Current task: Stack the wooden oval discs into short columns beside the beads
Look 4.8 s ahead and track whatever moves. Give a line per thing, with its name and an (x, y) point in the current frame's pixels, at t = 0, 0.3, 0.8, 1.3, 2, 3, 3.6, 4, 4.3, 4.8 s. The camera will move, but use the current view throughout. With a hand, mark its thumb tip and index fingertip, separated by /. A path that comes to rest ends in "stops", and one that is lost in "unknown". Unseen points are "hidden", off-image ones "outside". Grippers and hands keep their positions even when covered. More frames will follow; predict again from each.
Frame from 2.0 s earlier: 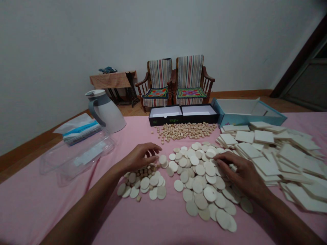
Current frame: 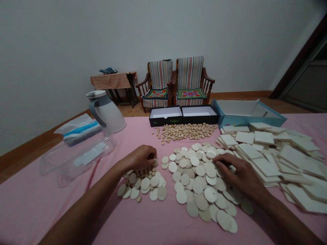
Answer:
left hand: (157, 162)/(156, 163) (158, 156)/(159, 157) (153, 162)/(155, 162) (152, 160)/(155, 160) (155, 157)/(156, 157) (153, 171)/(159, 170) (153, 170)/(158, 173) (154, 154)/(159, 153) (151, 167)/(156, 169) (148, 147)/(154, 143)

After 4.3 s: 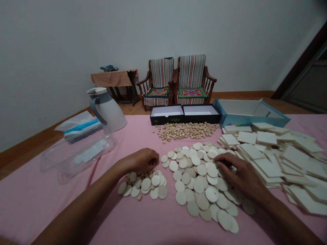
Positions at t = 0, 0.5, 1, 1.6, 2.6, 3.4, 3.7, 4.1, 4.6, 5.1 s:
left hand: (151, 166)/(156, 168) (149, 145)/(155, 142) (137, 159)/(139, 157) (156, 155)/(160, 151) (153, 154)/(154, 155) (151, 152)/(154, 152) (150, 151)/(154, 151) (150, 152)/(154, 151) (149, 150)/(152, 150) (147, 149)/(150, 149)
right hand: (220, 164)/(215, 162) (220, 164)/(215, 162) (219, 164)/(215, 162) (212, 168)/(205, 163) (179, 174)/(175, 169) (175, 161)/(169, 157) (176, 155)/(170, 152) (162, 152)/(159, 152) (159, 160)/(156, 160) (163, 142)/(159, 140)

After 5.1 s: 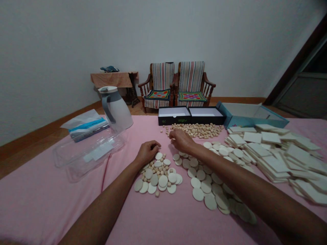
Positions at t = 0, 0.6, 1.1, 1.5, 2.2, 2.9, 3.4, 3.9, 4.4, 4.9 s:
pale wooden disc: (159, 156) (159, 156) (159, 156) (159, 156) (159, 156) (171, 151) (176, 157) hidden hidden hidden
pale wooden disc: (167, 162) (167, 162) (167, 162) (167, 162) (167, 162) (167, 162) (167, 162) (186, 152) hidden hidden
pale wooden disc: hidden hidden hidden hidden (172, 178) (172, 178) (172, 178) (172, 178) (172, 179) (177, 142)
left hand: (158, 147)/(161, 148) (157, 146)/(160, 146) (158, 146)/(161, 147) (157, 145)/(159, 145) (149, 140)/(151, 140) stops
right hand: (175, 140)/(170, 139) (172, 140)/(170, 137) (168, 154)/(167, 151) (163, 157)/(159, 157) (169, 144)/(163, 141) (176, 157)/(169, 153) (181, 159)/(174, 159) (192, 157)/(184, 152) (179, 182)/(172, 180) (182, 144)/(178, 144)

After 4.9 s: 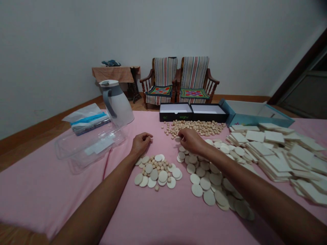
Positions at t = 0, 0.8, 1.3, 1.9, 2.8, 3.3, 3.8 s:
pale wooden disc: (178, 139) (175, 139) (175, 139) (172, 128) (194, 131) hidden hidden
pale wooden disc: (179, 175) (179, 175) (179, 175) (179, 175) (179, 175) (179, 175) (173, 168)
right hand: (183, 141)/(179, 140) (182, 143)/(178, 137) (178, 141)/(175, 137) (176, 138)/(175, 134) (197, 134)/(194, 132) (189, 170)/(182, 167) (174, 171)/(172, 165)

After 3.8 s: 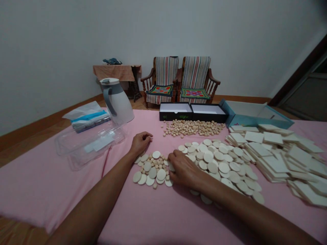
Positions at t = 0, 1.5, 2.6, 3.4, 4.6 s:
right hand: (172, 170)/(170, 164) (182, 155)/(176, 151) (208, 151)/(201, 147) (165, 183)/(161, 181) (168, 154)/(166, 155)

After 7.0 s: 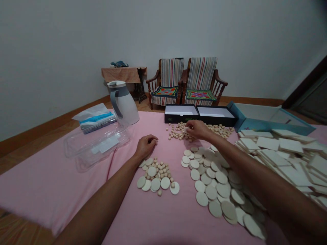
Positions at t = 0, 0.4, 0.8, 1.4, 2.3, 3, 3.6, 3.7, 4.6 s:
pale wooden disc: (187, 129) (215, 147) hidden hidden hidden hidden hidden hidden hidden
left hand: (156, 140)/(158, 140) (156, 140)/(158, 140) (156, 140)/(158, 140) (156, 140)/(159, 140) (157, 140)/(159, 140) (165, 142)/(166, 141) (164, 200)/(173, 169) (168, 188)/(174, 166) (174, 163)/(177, 157)
right hand: (188, 129)/(186, 128) (221, 147)/(221, 151) (179, 186)/(176, 181) (185, 171)/(181, 171) (170, 191)/(164, 188) (233, 158)/(230, 150) (229, 165)/(223, 162) stops

